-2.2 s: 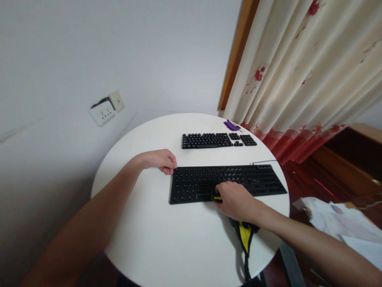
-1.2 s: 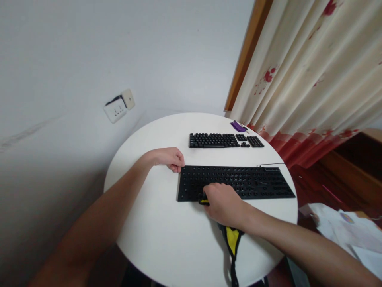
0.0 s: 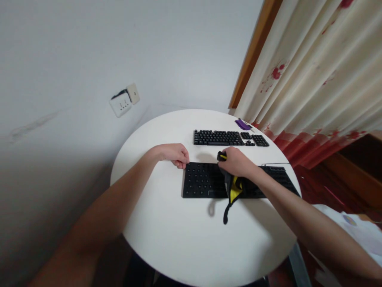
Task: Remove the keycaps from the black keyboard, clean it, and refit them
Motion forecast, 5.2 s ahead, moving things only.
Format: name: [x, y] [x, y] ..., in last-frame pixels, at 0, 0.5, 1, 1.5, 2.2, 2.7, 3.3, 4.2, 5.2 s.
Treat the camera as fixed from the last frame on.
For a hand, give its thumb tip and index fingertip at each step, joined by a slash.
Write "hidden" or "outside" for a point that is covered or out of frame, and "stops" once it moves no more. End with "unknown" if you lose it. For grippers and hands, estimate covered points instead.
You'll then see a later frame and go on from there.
grey and yellow cloth: [233, 183] [223, 175] [246, 169] [246, 177] [238, 157] [212, 160] [224, 122] [221, 117] [225, 119]
left hand: [186, 165]/[187, 165] [186, 164]/[187, 165] [187, 165]/[187, 165] [186, 165]/[187, 166] [198, 147]/[194, 148] [217, 161]/[217, 151] [195, 130]/[195, 131] [186, 134]/[187, 136] [189, 187]/[204, 163]
right hand: [220, 164]/[221, 163] [211, 159]/[213, 156] [230, 155]/[232, 151] [229, 162]/[231, 159] [235, 136]/[236, 141] [227, 136]/[221, 142] [238, 116]/[238, 117] [219, 121]/[221, 123] [276, 198]/[285, 178]

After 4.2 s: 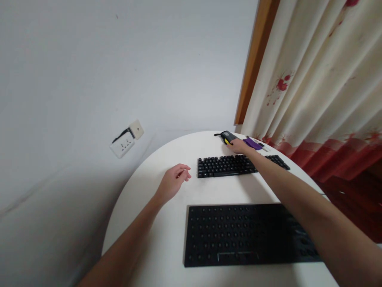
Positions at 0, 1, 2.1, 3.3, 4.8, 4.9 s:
black keyboard base: [263, 232] [263, 231] [250, 202] [262, 204] stops
small black keycap: [201, 175] [201, 175] [201, 175] [199, 181] [198, 224] [199, 225]
small black keycap: [206, 175] [206, 175] [206, 175] [206, 181] [208, 219] [208, 221]
left hand: [189, 171]/[190, 171] [195, 248]/[211, 211] [195, 187]/[196, 170] [199, 182]/[200, 182] [196, 229]/[202, 227] [196, 229]/[202, 228]
right hand: [226, 144]/[228, 145] [319, 256]/[328, 224] [288, 195]/[291, 180] [207, 182]/[206, 184] [211, 221]/[208, 222] [210, 223]/[208, 224]

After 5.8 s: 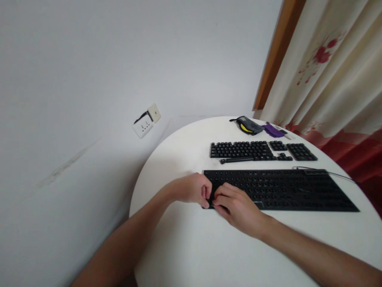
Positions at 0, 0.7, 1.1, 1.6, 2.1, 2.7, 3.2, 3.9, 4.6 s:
left hand: [207, 209]/[207, 202] [207, 208]/[200, 201] [207, 208]/[201, 203] [206, 208]/[196, 197] [208, 199]/[198, 191] [215, 163]/[213, 167] [221, 168]/[224, 161] [221, 168]/[227, 164] [220, 168]/[226, 169]
right hand: [215, 204]/[215, 211] [218, 207]/[216, 212] [218, 207]/[216, 212] [219, 207]/[216, 211] [220, 204]/[218, 210] [226, 191]/[222, 195] [237, 165]/[237, 161] [234, 169]/[233, 164] [234, 168]/[234, 169]

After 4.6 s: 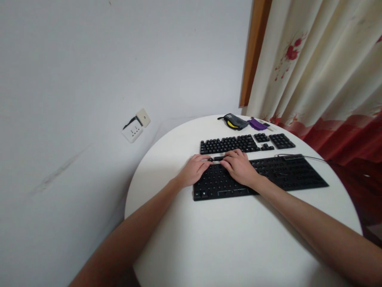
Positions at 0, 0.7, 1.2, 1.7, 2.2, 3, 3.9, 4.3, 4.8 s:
small black keycap: [211, 159] [210, 169] [214, 189] [213, 192] stops
black spacebar keycap: [224, 158] [224, 160] [224, 160] [225, 161] [225, 161] [226, 162] [227, 159] [219, 166] [232, 172]
left hand: [209, 163]/[215, 164] [211, 173]/[210, 170] [213, 193]/[218, 190] [214, 196]/[216, 194] [216, 195]/[218, 195] [214, 195]/[209, 191] [213, 170]/[215, 169] [214, 169]/[215, 166] [220, 175]/[222, 169]
right hand: [221, 162]/[222, 163] [222, 160]/[224, 164] [222, 160]/[224, 164] [224, 159]/[224, 164] [226, 160]/[223, 160] [224, 160]/[222, 160] [223, 160]/[219, 158] [218, 170]/[214, 161] [244, 176]/[238, 172]

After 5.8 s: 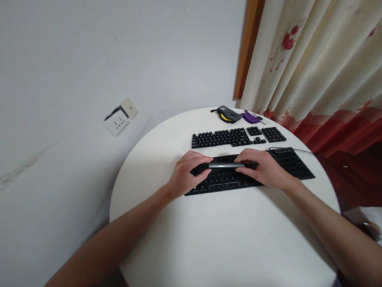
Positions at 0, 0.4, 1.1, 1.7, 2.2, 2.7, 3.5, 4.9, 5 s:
black spacebar keycap: [225, 165] [225, 183] [224, 184] [224, 184] [224, 184] [225, 185] [224, 185] [213, 188] [213, 188]
left hand: [209, 169]/[213, 161] [214, 185]/[217, 183] [213, 187]/[214, 186] [211, 188]/[213, 186] [215, 183]/[219, 182] [209, 174]/[214, 175] [201, 171]/[213, 180] stops
right hand: [237, 169]/[235, 164] [236, 185]/[236, 183] [236, 183]/[234, 185] [236, 185]/[235, 185] [234, 184]/[235, 183] [240, 163]/[235, 163] [242, 177]/[236, 186] [246, 175]/[236, 182] [245, 172]/[235, 180]

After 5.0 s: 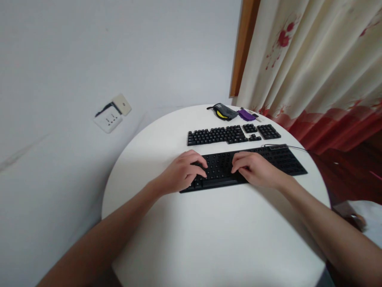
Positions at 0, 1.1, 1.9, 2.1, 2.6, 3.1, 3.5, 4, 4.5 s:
black keyboard base: [241, 167] [240, 167] [232, 171] stops
small black keycap: [230, 142] [230, 142] [230, 142] [230, 143] [226, 144] [210, 151] [211, 153] [210, 152] [206, 151]
small black keycap: [234, 141] [234, 141] [234, 143] [234, 143] [234, 144] [220, 152] stops
left hand: [195, 170]/[208, 180] [208, 190]/[215, 162] [203, 167]/[207, 151] [203, 166]/[207, 153] [202, 164]/[207, 150] [209, 162]/[211, 153] [212, 164]/[216, 155] [209, 160]/[210, 152] [208, 159]/[210, 154]
right hand: [241, 169]/[231, 178] [244, 159]/[234, 159] [228, 149]/[230, 141] [226, 150]/[229, 143] [223, 152]/[225, 144] [211, 164]/[211, 151] [213, 161]/[212, 152] [214, 162]/[211, 154] [216, 159]/[214, 154]

